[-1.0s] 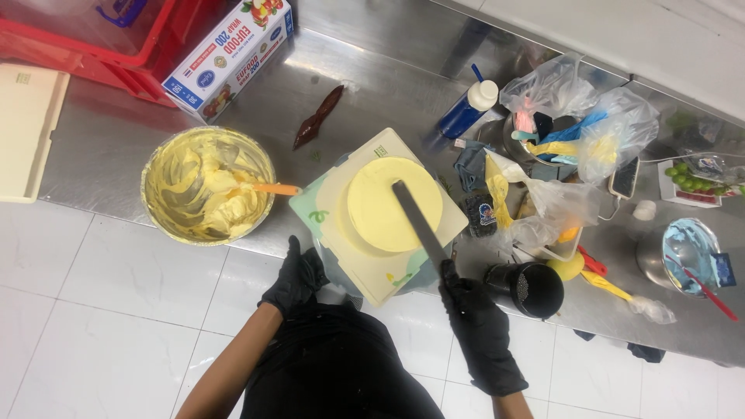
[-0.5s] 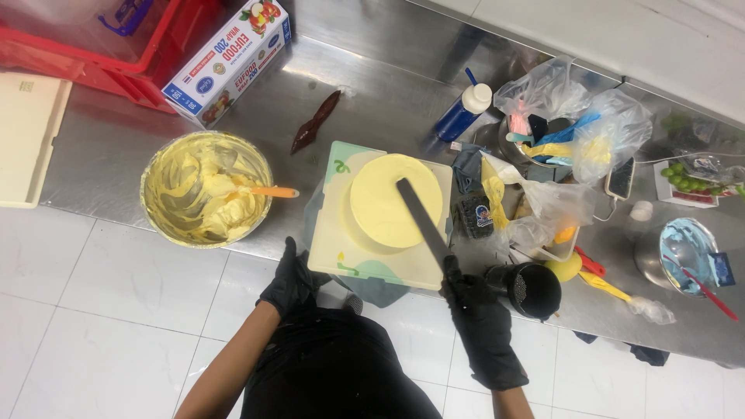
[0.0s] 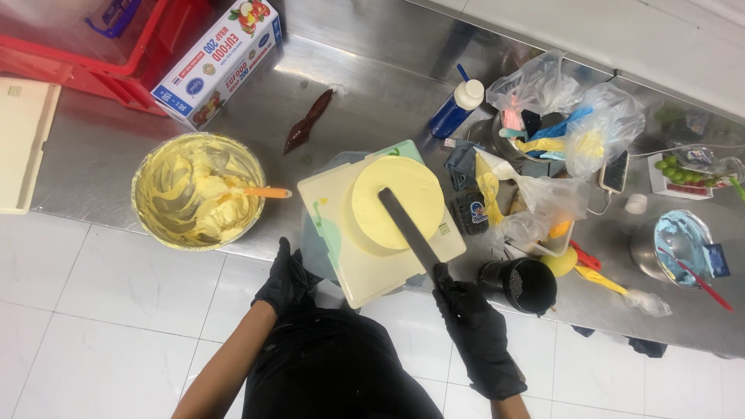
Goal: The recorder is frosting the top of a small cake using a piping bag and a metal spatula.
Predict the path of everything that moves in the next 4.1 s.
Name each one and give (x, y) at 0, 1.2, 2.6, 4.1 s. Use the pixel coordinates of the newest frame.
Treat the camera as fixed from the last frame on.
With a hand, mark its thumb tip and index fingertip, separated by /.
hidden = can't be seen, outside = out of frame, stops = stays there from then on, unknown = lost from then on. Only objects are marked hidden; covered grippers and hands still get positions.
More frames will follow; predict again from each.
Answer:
long metal spatula: (417, 242) (437, 241) (421, 297) (501, 304)
yellow frosted cake on square board: (391, 209) (399, 223) stops
gray cake turntable: (370, 228) (377, 236) (389, 242) (389, 242)
left hand: (283, 237)/(319, 245) (276, 231)/(308, 241) (296, 281)/(303, 272) (317, 296)/(322, 293)
right hand: (443, 299)/(449, 278) (459, 299)/(460, 278) (438, 353)/(422, 328) (507, 362)/(487, 343)

